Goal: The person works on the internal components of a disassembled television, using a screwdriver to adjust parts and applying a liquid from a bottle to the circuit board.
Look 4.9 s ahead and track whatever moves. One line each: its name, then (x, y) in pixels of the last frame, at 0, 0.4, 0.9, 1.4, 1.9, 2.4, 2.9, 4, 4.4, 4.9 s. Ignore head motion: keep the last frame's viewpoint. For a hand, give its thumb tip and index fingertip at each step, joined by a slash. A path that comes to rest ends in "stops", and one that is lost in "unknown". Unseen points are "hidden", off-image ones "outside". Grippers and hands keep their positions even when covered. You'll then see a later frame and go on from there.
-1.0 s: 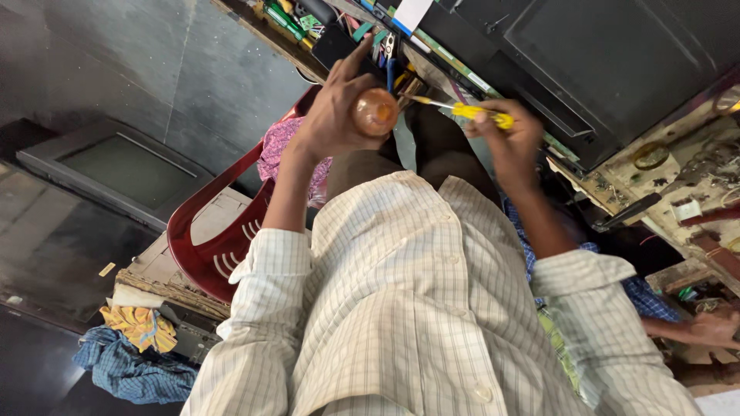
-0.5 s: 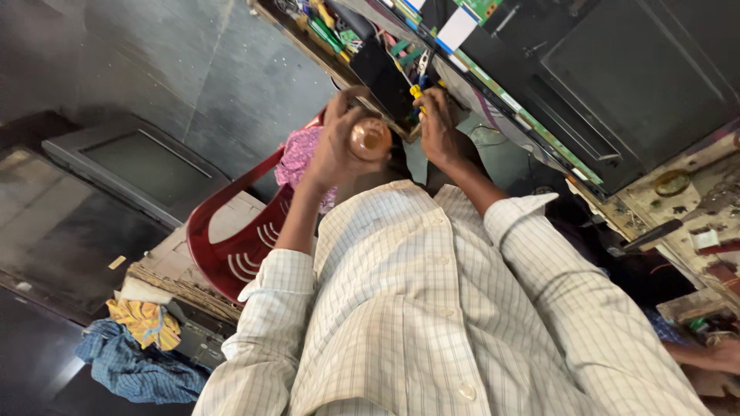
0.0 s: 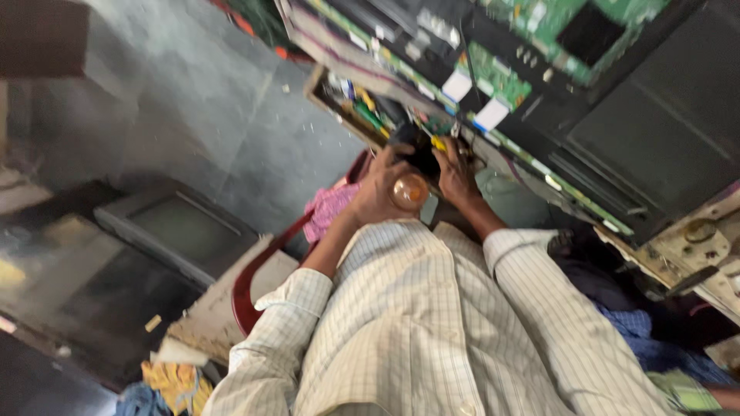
small bottle of amber liquid: (408, 192) (416, 193) (395, 151) (396, 156) (398, 149) (397, 134) (378, 92) hidden hidden hidden
yellow-handled screwdriver: (436, 141) hidden hidden hidden hidden hidden hidden hidden (480, 145) (480, 145)
small flat metal blade: hidden hidden hidden hidden (409, 149) (414, 123) (389, 80) hidden hidden hidden
left hand: (417, 209)/(420, 172) (416, 212)/(431, 176) (406, 174)/(402, 139) (407, 178)/(405, 147) (409, 171)/(408, 137) (409, 151)/(397, 119) (398, 114)/(377, 79) unknown
right hand: (441, 160)/(433, 144) (438, 132)/(408, 138) (424, 146)/(431, 126) (407, 169)/(398, 151) (407, 162)/(410, 128) (401, 134)/(419, 113) (389, 93)/(390, 69) (419, 48)/(422, 54) (416, 127)/(421, 116) (458, 207)/(460, 202)

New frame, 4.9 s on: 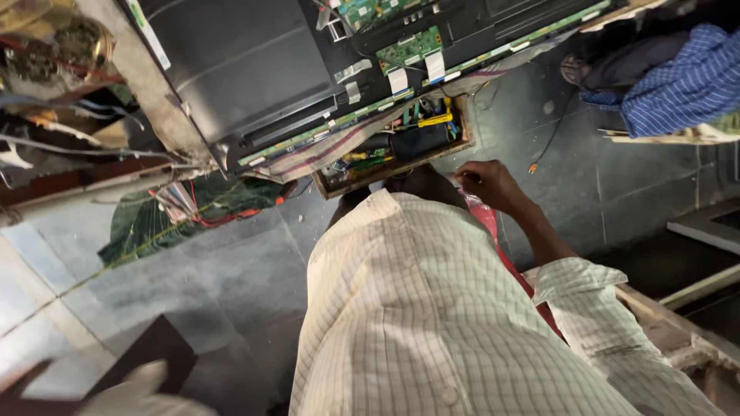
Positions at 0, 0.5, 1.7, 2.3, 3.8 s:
left hand: (36, 303)/(44, 307) (357, 220)/(353, 215) (375, 199)/(372, 198) (380, 202)/(376, 201) (485, 72)/(494, 85)
right hand: (460, 181)/(458, 176) (463, 150)/(461, 146) (466, 111)/(469, 107) (484, 133)/(476, 130) (571, 25)/(569, 20)

